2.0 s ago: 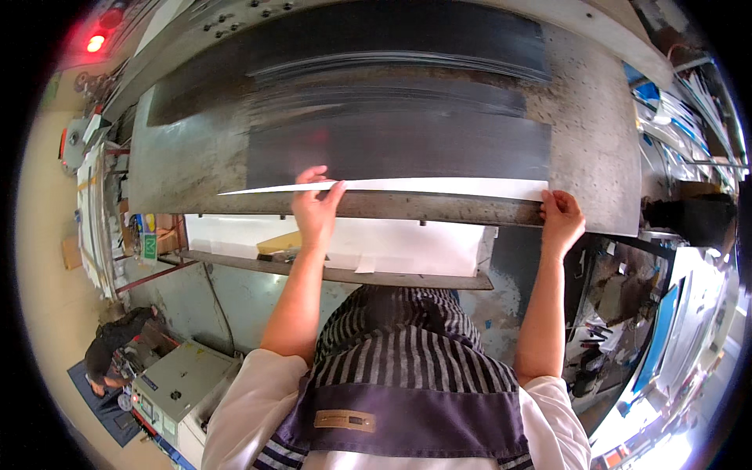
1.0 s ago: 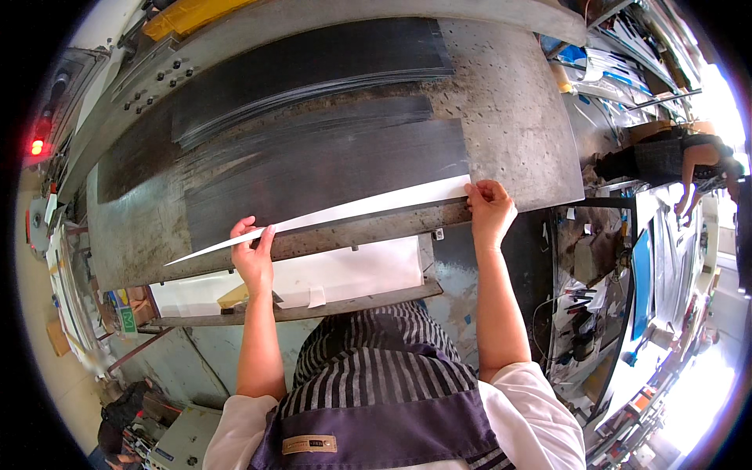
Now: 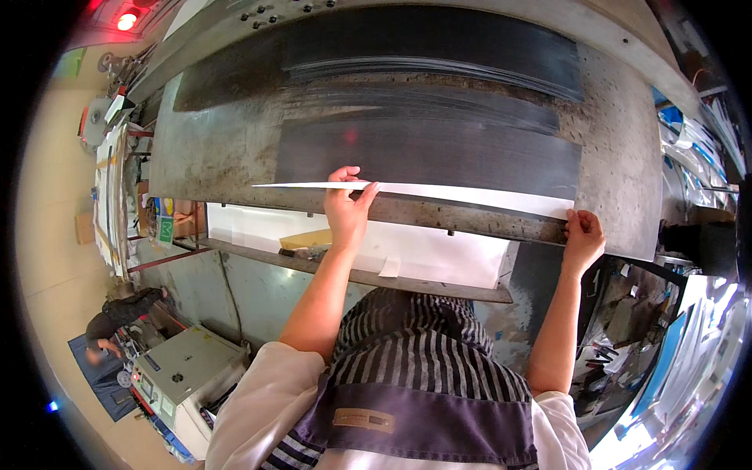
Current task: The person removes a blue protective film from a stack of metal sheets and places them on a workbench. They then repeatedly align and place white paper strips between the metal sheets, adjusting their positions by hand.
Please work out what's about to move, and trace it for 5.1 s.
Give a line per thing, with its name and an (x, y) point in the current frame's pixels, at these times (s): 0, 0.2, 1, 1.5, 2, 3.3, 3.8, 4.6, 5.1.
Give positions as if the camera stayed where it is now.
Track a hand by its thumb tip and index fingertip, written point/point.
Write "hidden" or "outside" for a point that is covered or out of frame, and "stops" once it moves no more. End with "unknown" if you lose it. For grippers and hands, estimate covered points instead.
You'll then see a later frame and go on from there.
tapered white strip with dark back: (435, 192) (434, 192) (435, 192) (409, 187) (405, 186) (435, 194) (435, 194) hidden hidden
dark metal sheet: hidden hidden hidden hidden hidden (441, 41) (451, 50) (430, 174) (430, 174)
left hand: (375, 185)/(359, 173) (373, 187)/(362, 181) (379, 185)/(366, 180) (344, 181)/(318, 170) (351, 206)/(345, 177) (298, 116)/(289, 95) (450, 86)/(439, 52) (398, 214)/(401, 190) (441, 210)/(452, 193)
right hand: (572, 211)/(576, 214) (571, 210)/(574, 214) (575, 215)/(583, 213) (438, 210)/(429, 192) (444, 205)/(434, 191) (602, 156)/(603, 148) (586, 83)/(598, 83) (563, 152)/(568, 136) (557, 132)/(554, 119)

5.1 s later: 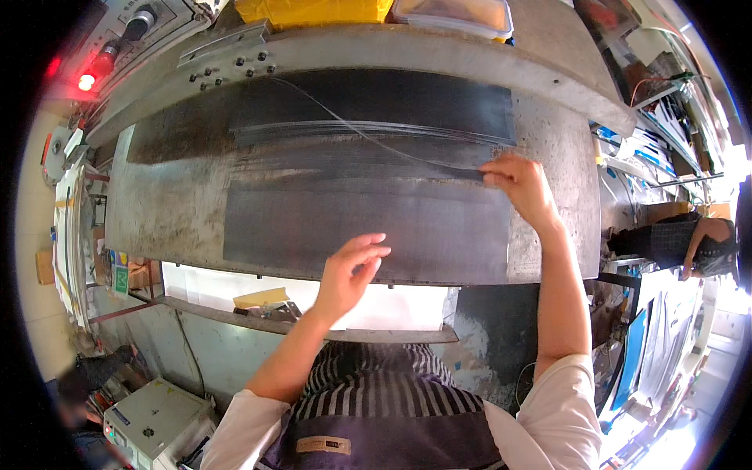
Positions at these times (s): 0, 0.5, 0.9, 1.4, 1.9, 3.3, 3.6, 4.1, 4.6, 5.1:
tapered white strip with dark back: (376, 143) (413, 244) (391, 269) (376, 260) (374, 260) (363, 258) (348, 257) (347, 256) (347, 258) (371, 261)
left hand: (379, 268)/(388, 251) (334, 269)/(336, 240) (305, 263)/(314, 259) (325, 260)/(318, 257) (325, 260)/(317, 256) (337, 261)/(326, 260) (267, 250)/(261, 251) (272, 252)/(264, 253) (252, 251)/(235, 246) (368, 231)/(355, 204)
right hand: (487, 182)/(484, 170) (531, 296)/(517, 276) (514, 282)/(513, 278) (501, 267)/(506, 267) (502, 266)/(506, 266) (391, 276)/(380, 263) stops

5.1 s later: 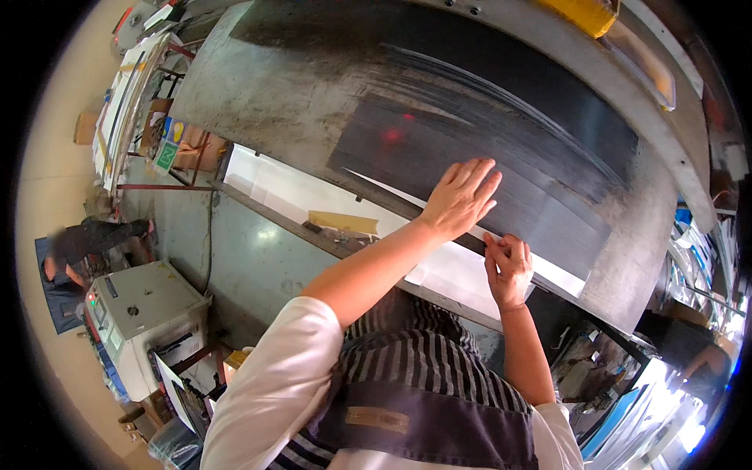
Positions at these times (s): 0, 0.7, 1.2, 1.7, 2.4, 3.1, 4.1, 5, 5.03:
tapered white strip with dark back: (472, 230) (459, 231) (467, 230) (475, 209) (484, 215) hidden hidden hidden hidden
dark metal sheet: (476, 190) (476, 190) (474, 197) (484, 179) (494, 182) hidden hidden hidden hidden
dark metal sheet: hidden hidden hidden (534, 80) (535, 91) (508, 196) (494, 201) stops
left hand: (493, 203)/(494, 173) (428, 176)/(426, 141) (419, 210)/(440, 171) (422, 201)/(450, 162) (493, 96)/(498, 71) (443, 211)/(448, 196) (476, 96)/(489, 75) (527, 183)/(540, 172) (525, 195)/(538, 185)
right hand: (491, 251)/(487, 238) (489, 258)/(487, 245) (505, 267)/(515, 245) (528, 257)/(543, 229) (621, 176)/(631, 175) (593, 284)/(595, 283) (611, 192)/(617, 171) (598, 197)/(612, 195) (599, 198)/(612, 196)

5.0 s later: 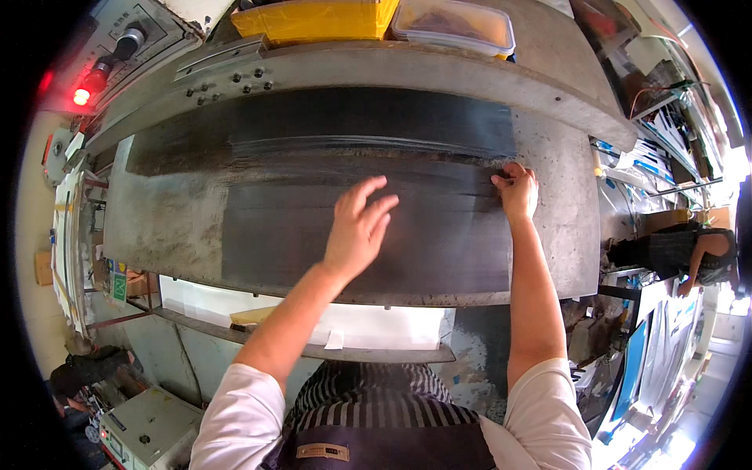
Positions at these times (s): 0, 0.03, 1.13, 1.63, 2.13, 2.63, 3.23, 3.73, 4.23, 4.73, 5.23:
tapered white strip with dark back: hidden hidden (381, 184) (383, 278) (376, 275) (378, 276) (372, 277) (371, 279) (366, 277) (337, 277) (334, 276)
left hand: (388, 218)/(394, 201) (390, 230)/(397, 215) (388, 291)/(396, 269) (294, 272)/(304, 263) (312, 272)/(304, 272) (312, 274)/(304, 273) (318, 275)/(308, 272) (318, 277)/(310, 275) (327, 275)/(317, 274) (268, 268)/(262, 270) (271, 270)/(250, 264)
right hand: (493, 180)/(507, 170) (494, 180)/(508, 171) (500, 234)/(497, 215) (523, 281)/(519, 276) (501, 277)/(508, 279) (501, 277)/(508, 282) (506, 276)/(510, 281) (505, 277)/(513, 281) (413, 289)/(402, 273) (387, 291)/(378, 279) (389, 289)/(380, 279)

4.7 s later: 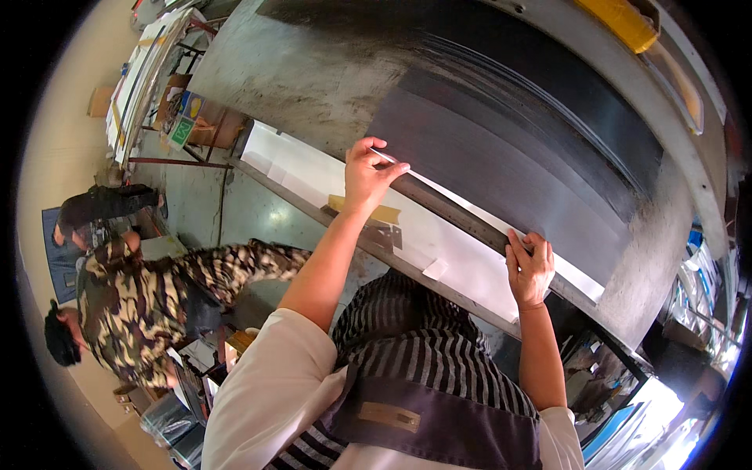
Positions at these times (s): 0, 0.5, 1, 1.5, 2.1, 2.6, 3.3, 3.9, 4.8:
tapered white strip with dark back: (476, 210) (474, 208) (472, 209) (485, 219) (491, 224) (475, 218) (505, 232) (506, 214) (512, 216)
dark metal sheet: (496, 182) (496, 182) (496, 182) (496, 182) (496, 182) (496, 182) (496, 182) (509, 183) (523, 182)
left hand: (403, 166)/(394, 164) (405, 170)/(386, 153) (374, 155)/(363, 140) (507, 180)/(506, 153) (502, 185)/(502, 155) (444, 160)/(442, 124) (435, 196)/(459, 152) (441, 186)/(471, 152) (550, 116)/(558, 91)
right hand: (510, 248)/(512, 233) (512, 247)/(513, 233) (513, 249)/(512, 235) (511, 248)/(510, 233) (584, 244)/(595, 230) (587, 250)/(596, 236) (611, 272)/(619, 263) (580, 273)/(606, 259) (641, 177)/(646, 179)

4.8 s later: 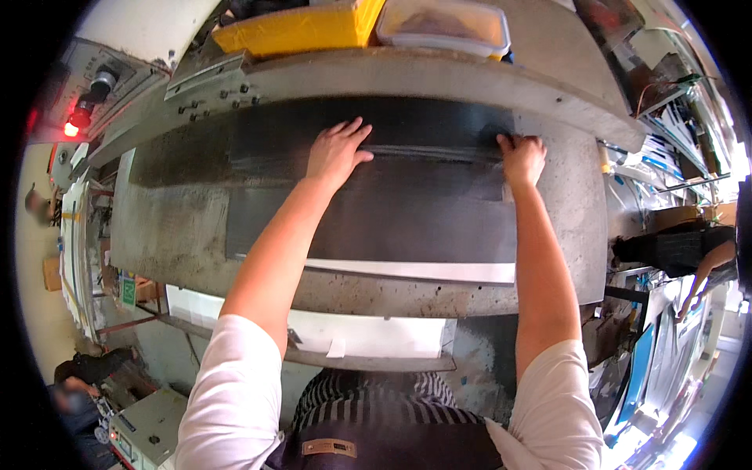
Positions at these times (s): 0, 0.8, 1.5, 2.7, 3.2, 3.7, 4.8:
tapered white strip with dark back: hidden hidden hidden (398, 290) (379, 291) (377, 289) (372, 290)
dark metal sheet: (382, 123) (368, 259) stops
left hand: (369, 155)/(367, 125) (363, 312)/(365, 293) (373, 311)/(381, 299) (381, 304)/(389, 258) (292, 288)/(296, 281) (307, 286)/(300, 283) (316, 289)/(307, 286)
right hand: (504, 139)/(513, 136) (512, 270)/(520, 260) (502, 191)/(526, 172) (520, 350)/(509, 316) (515, 295)/(514, 289) (504, 290)/(509, 290) (509, 290)/(513, 291)

